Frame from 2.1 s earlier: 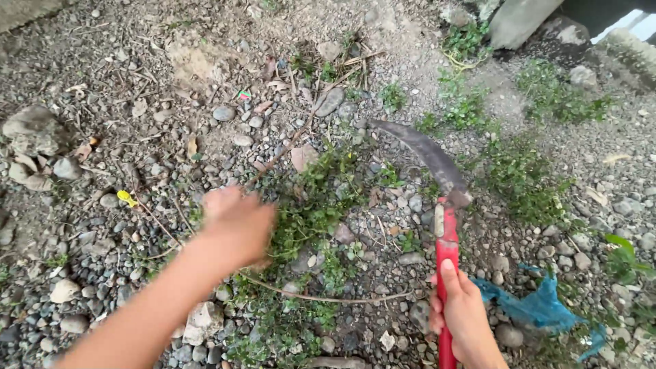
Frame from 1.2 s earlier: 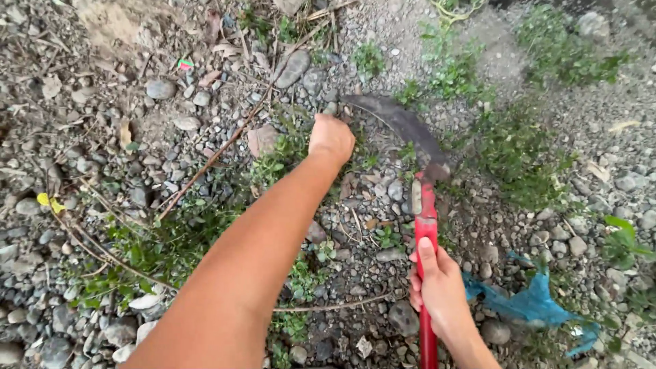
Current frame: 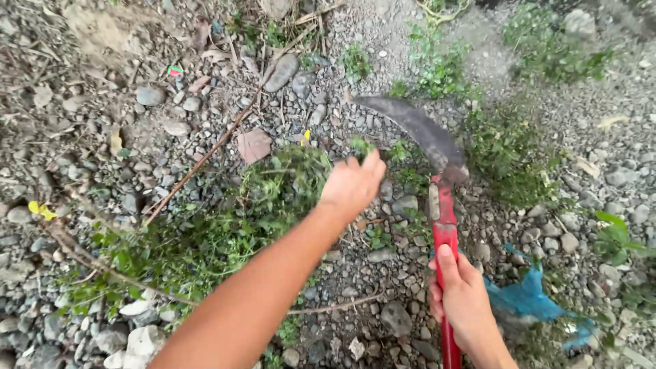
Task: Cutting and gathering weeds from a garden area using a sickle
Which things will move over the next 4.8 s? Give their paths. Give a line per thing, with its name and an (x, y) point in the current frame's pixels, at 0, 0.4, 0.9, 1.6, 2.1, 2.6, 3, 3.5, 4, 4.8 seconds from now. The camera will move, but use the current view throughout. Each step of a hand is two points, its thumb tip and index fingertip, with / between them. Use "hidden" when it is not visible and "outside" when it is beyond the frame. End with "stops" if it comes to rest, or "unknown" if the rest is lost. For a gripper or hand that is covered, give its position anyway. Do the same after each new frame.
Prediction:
sickle with red handle: (443, 193) (446, 210) (416, 206) (377, 221) (376, 214) (359, 214) (352, 219) (335, 223) (330, 244) (315, 239)
large bunch of leafy weeds: (246, 217) (246, 217) (207, 223) (198, 229) (224, 244) (231, 241) (219, 285) (192, 277) (183, 287) (88, 297)
long brown stick: (205, 159) (205, 159) (205, 159) (205, 159) (205, 159) (187, 189) (176, 259) (9, 325) stops
thin curved twig: (297, 312) (297, 312) (297, 312) (297, 312) (297, 312) (297, 312) (243, 333) outside stops
left hand: (348, 183)/(371, 159) (382, 195)/(366, 180) (304, 173)/(302, 162) (297, 179)/(291, 186) (219, 197)/(203, 200) (231, 210)/(243, 166) (234, 248)/(245, 250) (292, 256)/(261, 202) (233, 258)/(240, 248) (163, 280)/(186, 273)
right hand: (444, 248)/(431, 268) (448, 269)/(433, 291) (422, 265)/(410, 289) (383, 273)/(374, 297) (381, 270)/(374, 292) (366, 269)/(355, 289) (360, 275)/(352, 298) (345, 279)/(339, 303) (341, 303)/(333, 327) (326, 293)/(319, 317)

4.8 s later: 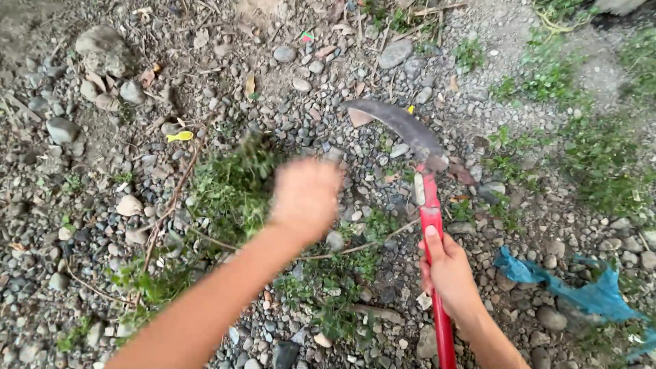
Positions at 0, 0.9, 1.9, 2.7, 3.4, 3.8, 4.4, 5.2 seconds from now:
sickle with red handle: (428, 184) (407, 217) (394, 232) (372, 223) (350, 172) (300, 134) (93, 169) (19, 191)
large bunch of leafy weeds: (234, 190) (234, 190) (234, 190) (234, 190) (199, 221) (198, 219) outside outside
long brown stick: (174, 197) (174, 197) (174, 197) (174, 197) (149, 279) hidden hidden outside
thin curved twig: (313, 256) (313, 256) (313, 256) (319, 228) hidden hidden hidden hidden
dark green weed clump: (333, 292) (333, 292) (316, 279) (331, 302) (331, 302) (331, 302) hidden hidden
left hand: (311, 184)/(323, 186) (309, 225)/(323, 219) (351, 277)/(352, 256) (334, 296)/(335, 294) (270, 255)/(263, 193) (182, 213)/(196, 194) outside outside
right hand: (430, 231)/(418, 250) (416, 264)/(409, 285) (412, 280)/(406, 302) (389, 272)/(385, 293) (370, 216)/(366, 242) (328, 177)/(333, 208) (137, 212)/(149, 240) (61, 230)/(68, 259)

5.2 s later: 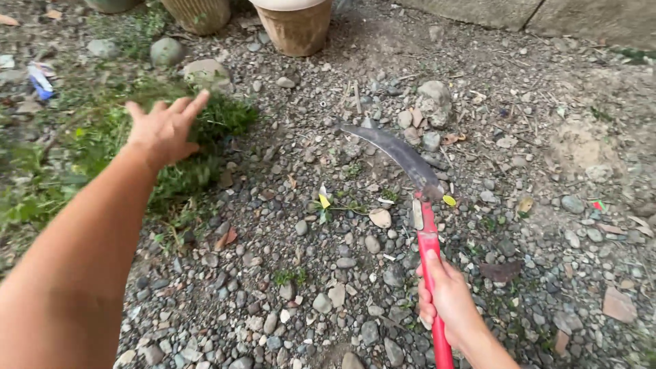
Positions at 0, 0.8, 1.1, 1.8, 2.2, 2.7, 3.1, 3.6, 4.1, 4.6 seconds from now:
sickle with red handle: (425, 208) (430, 226) (419, 229) (370, 245) (368, 278) (368, 281) (411, 260) (634, 306) (614, 307) outside
handful of weed scraps: hidden hidden hidden hidden hidden hidden hidden hidden (511, 221) (553, 195)
left hand: (203, 150)/(207, 91) (333, 204)/(376, 194) (347, 217)/(357, 212) (299, 269)/(289, 267) (298, 275)/(299, 274) (291, 271)/(297, 258) (223, 152)/(183, 109) (508, 218)/(507, 212) (498, 227)/(489, 230) (558, 205)/(544, 217)
right hand: (430, 254)/(416, 275) (432, 269)/(418, 287) (422, 269)/(409, 290) (379, 287)/(371, 308) (383, 322)/(380, 343) (382, 325)/(380, 347) (425, 305)/(421, 325) (647, 355)/outside (619, 350)/outside outside/(649, 360)

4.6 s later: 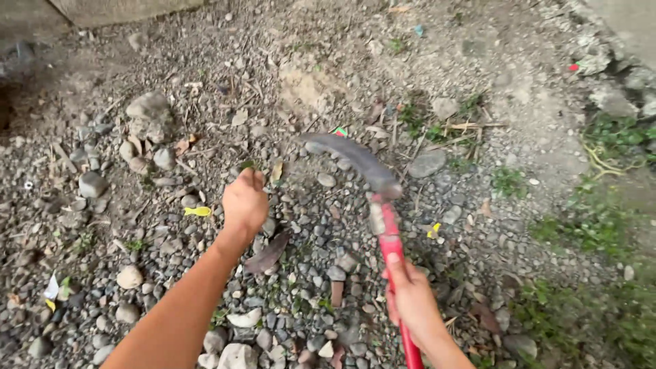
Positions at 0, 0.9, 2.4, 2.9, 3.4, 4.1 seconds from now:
sickle with red handle: (384, 210) (372, 203) (352, 243) (318, 271) (291, 269) (275, 269)
handful of weed scraps: (247, 166) (275, 177) (188, 210) (170, 351) (116, 344) outside
left hand: (256, 173)/(259, 190) (282, 172)/(253, 171) (194, 231)/(200, 225) (198, 324)/(207, 321) (122, 341)/(126, 342) outside
right hand: (393, 258)/(383, 279) (383, 242)/(379, 267) (366, 284)/(362, 310) (340, 315)/(341, 343) (314, 310)/(316, 336) (299, 308)/(303, 332)

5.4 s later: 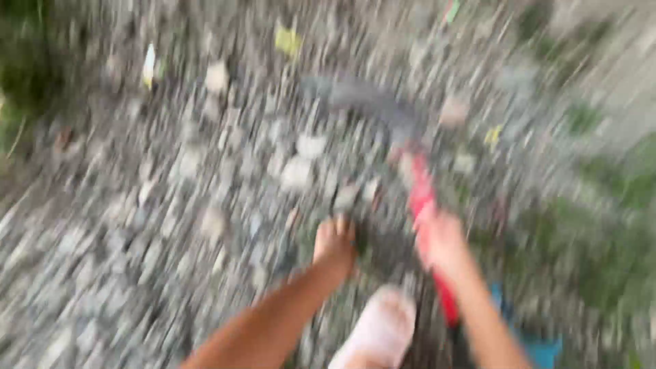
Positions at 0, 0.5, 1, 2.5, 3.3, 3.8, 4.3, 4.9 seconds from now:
sickle with red handle: (415, 169) (447, 224) (433, 260) (430, 279) (404, 275) (398, 273) (342, 214) (492, 225)
dark green weed clump: hidden (360, 252) (345, 262) (339, 261) (324, 259) (272, 185) (112, 151) hidden
left hand: (354, 259)/(354, 239) (345, 253)/(345, 235) (350, 246)/(350, 240) (352, 220)/(339, 230) (319, 246)/(314, 265) (266, 183)/(258, 208) (106, 163)/(99, 165) (291, 91)/(262, 49)
right hand: (428, 225)/(416, 248) (460, 272)/(450, 289) (445, 303)/(437, 319) (446, 322)/(436, 339) (419, 316)/(416, 333) (413, 314)/(409, 333) (370, 255)/(372, 278) (494, 279)/(469, 304)

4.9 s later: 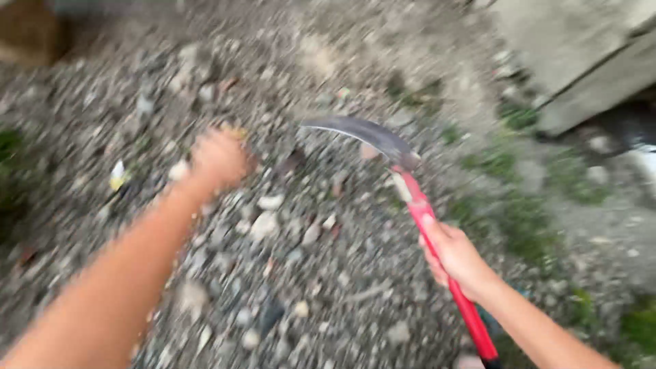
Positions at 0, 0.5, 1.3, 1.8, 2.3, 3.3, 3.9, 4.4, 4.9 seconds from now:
sickle with red handle: (408, 184) (594, 235) (560, 267) (538, 277) (543, 284) (567, 286) (533, 289) (558, 259) (518, 235)
bushy small-leaved weed clump: (523, 225) (523, 225) (523, 225) (523, 242) (535, 243) (525, 240) (525, 245) (509, 224) (462, 207)
left hand: (246, 156)/(219, 132) (479, 249)/(481, 247) (520, 239)/(518, 209) (519, 234)/(518, 241) (527, 235)/(528, 250) (521, 244)/(515, 232) (522, 242)/(518, 242) (484, 217)/(498, 199) (459, 204)/(454, 204)
right hand: (426, 218)/(422, 248) (593, 274)/(578, 293) (570, 300)/(556, 314) (548, 307)/(540, 324) (557, 316)/(545, 332) (574, 316)/(565, 331) (542, 320)/(533, 338) (564, 288)/(551, 303) (525, 262)/(518, 279)

